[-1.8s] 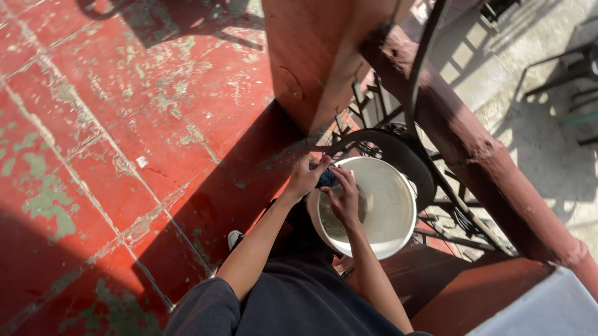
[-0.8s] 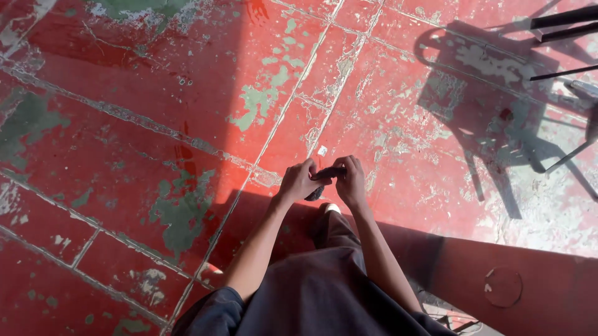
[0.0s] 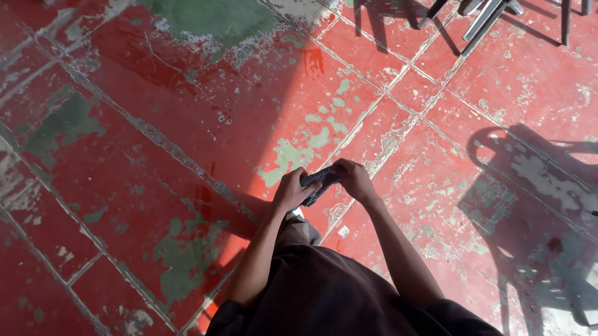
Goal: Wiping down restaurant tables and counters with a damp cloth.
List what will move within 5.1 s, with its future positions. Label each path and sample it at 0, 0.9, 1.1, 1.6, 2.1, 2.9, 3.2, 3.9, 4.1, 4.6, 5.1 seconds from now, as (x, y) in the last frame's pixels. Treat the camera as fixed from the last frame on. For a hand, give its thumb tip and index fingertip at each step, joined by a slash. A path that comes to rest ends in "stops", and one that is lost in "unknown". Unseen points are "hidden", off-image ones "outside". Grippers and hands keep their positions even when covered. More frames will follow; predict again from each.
dark blue cleaning cloth: (319, 182) outside outside outside outside outside outside outside outside outside outside
left hand: (321, 185)/(304, 181) outside outside outside outside outside outside outside outside outside outside
right hand: (336, 168)/(334, 164) outside outside outside outside outside outside outside outside outside outside

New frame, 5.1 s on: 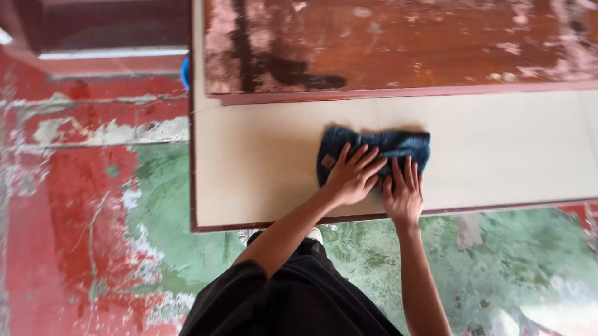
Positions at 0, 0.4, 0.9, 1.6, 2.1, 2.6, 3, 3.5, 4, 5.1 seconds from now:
dark blue cleaning cloth: (373, 157) (242, 180) (223, 129) (343, 111) (319, 117) (237, 146) (349, 152) (440, 159) (310, 177) (500, 108)
left hand: (377, 179)/(385, 160) (251, 193)/(243, 170) (222, 144)/(199, 126) (335, 107)/(324, 99) (312, 111)/(303, 102) (233, 183)/(222, 151) (363, 178)/(358, 148) (445, 193)/(442, 166) (311, 191)/(287, 166) (500, 96)/(484, 93)
right hand: (389, 177)/(395, 157) (250, 194)/(245, 169) (247, 145)/(239, 122) (377, 113)/(383, 99) (341, 127)/(343, 111) (239, 165)/(248, 161) (379, 172)/(375, 146) (443, 173)/(457, 153) (321, 191)/(327, 167) (534, 106)/(533, 118)

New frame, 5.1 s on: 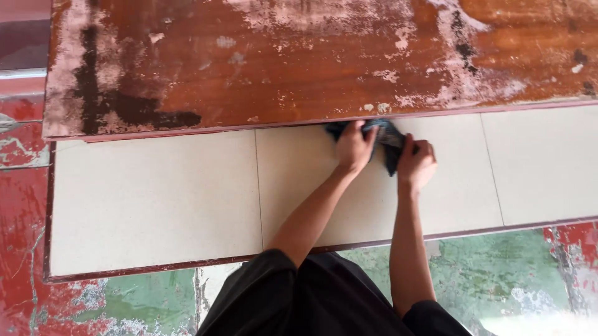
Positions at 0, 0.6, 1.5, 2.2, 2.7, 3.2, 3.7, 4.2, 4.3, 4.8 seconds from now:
dark blue cleaning cloth: (376, 138) (267, 186) (448, 201) (404, 133) (302, 138) (442, 130) (505, 145) (376, 175) (381, 178) (544, 200)
left hand: (372, 126)/(359, 123) (256, 218)/(255, 186) (444, 232)/(458, 210) (391, 144)/(397, 130) (272, 136)/(261, 139) (424, 124)/(405, 121) (471, 153)/(481, 127) (351, 211)/(361, 183) (360, 220)/(370, 193) (532, 223)/(533, 192)
right hand: (407, 136)/(410, 148) (261, 201)/(269, 189) (464, 221)/(471, 211) (391, 144)/(424, 123) (315, 150)/(328, 138) (461, 122)/(469, 127) (513, 161)/(529, 135) (364, 195)/(367, 173) (376, 203)/(378, 179) (559, 226)/(569, 195)

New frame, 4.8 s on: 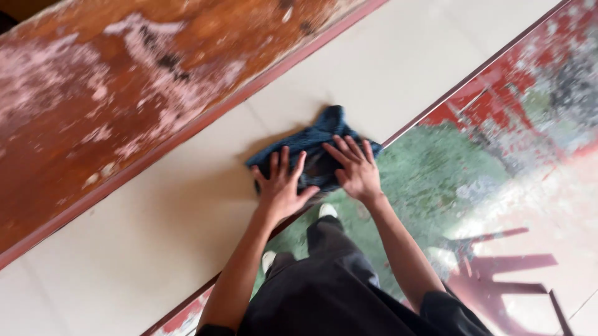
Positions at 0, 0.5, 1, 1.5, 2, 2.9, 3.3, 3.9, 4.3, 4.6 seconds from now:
dark blue cleaning cloth: (313, 157) (386, 86) (217, 151) (228, 125) (341, 47) (306, 124) (387, 84) (446, 5) (406, 8) (350, 47)
left hand: (314, 185)/(304, 154) (384, 109)/(373, 84) (212, 172)/(186, 164) (220, 119)/(209, 129) (337, 46)/(323, 53) (317, 151)/(305, 124) (405, 104)/(408, 79) (452, 15)/outside (406, 26)/(406, 2) (347, 61)/(339, 41)
right hand: (339, 172)/(326, 142) (391, 86)/(395, 66) (242, 168)/(232, 143) (245, 115)/(254, 99) (355, 41)/(365, 39) (336, 124)/(337, 126) (420, 89)/(424, 79) (464, 9)/outside (411, 19)/(410, 3) (351, 77)/(341, 37)

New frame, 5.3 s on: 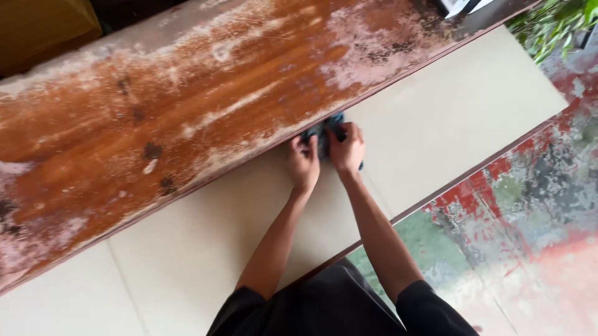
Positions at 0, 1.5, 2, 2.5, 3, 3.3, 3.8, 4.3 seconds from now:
dark blue cleaning cloth: (324, 137) (422, 164) (462, 133) (440, 154) (419, 164) (448, 146) (518, 94) (520, 95)
left hand: (315, 137)/(303, 136) (440, 194)/(452, 165) (479, 145)/(482, 125) (446, 181)/(452, 156) (426, 187)/(434, 163) (462, 163)/(468, 140) (532, 113)/(540, 88) (529, 119)/(530, 90)
right hand: (330, 128)/(342, 126) (453, 173)/(460, 163) (484, 137)/(492, 125) (457, 179)/(479, 162) (440, 166)/(468, 166) (477, 145)/(500, 142) (545, 94)/(570, 90) (535, 100)/(558, 91)

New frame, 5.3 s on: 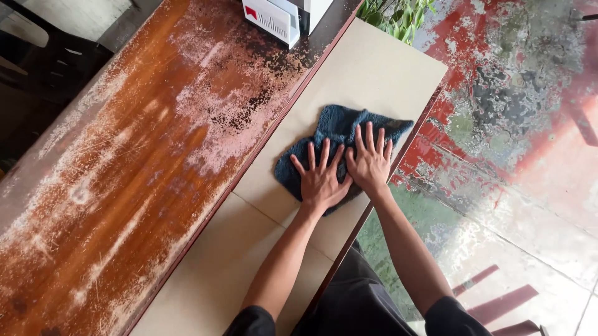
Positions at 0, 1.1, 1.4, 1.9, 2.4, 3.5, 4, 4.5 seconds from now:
dark blue cleaning cloth: (337, 154) (344, 68) (320, 109) (248, 211) (273, 182) (354, 49) (360, 38) (370, 62)
left hand: (350, 176)/(340, 146) (360, 74)/(344, 59) (334, 114)/(312, 99) (265, 220)/(235, 206) (286, 194)/(266, 166) (359, 54)/(354, 27) (374, 38)/(371, 7) (380, 91)/(379, 58)
right hand: (349, 150)/(360, 125) (347, 60)/(344, 40) (320, 104)/(313, 81) (253, 215)/(245, 190) (284, 180)/(283, 159) (361, 34)/(362, 16) (379, 27)/(380, 18) (391, 84)/(391, 64)

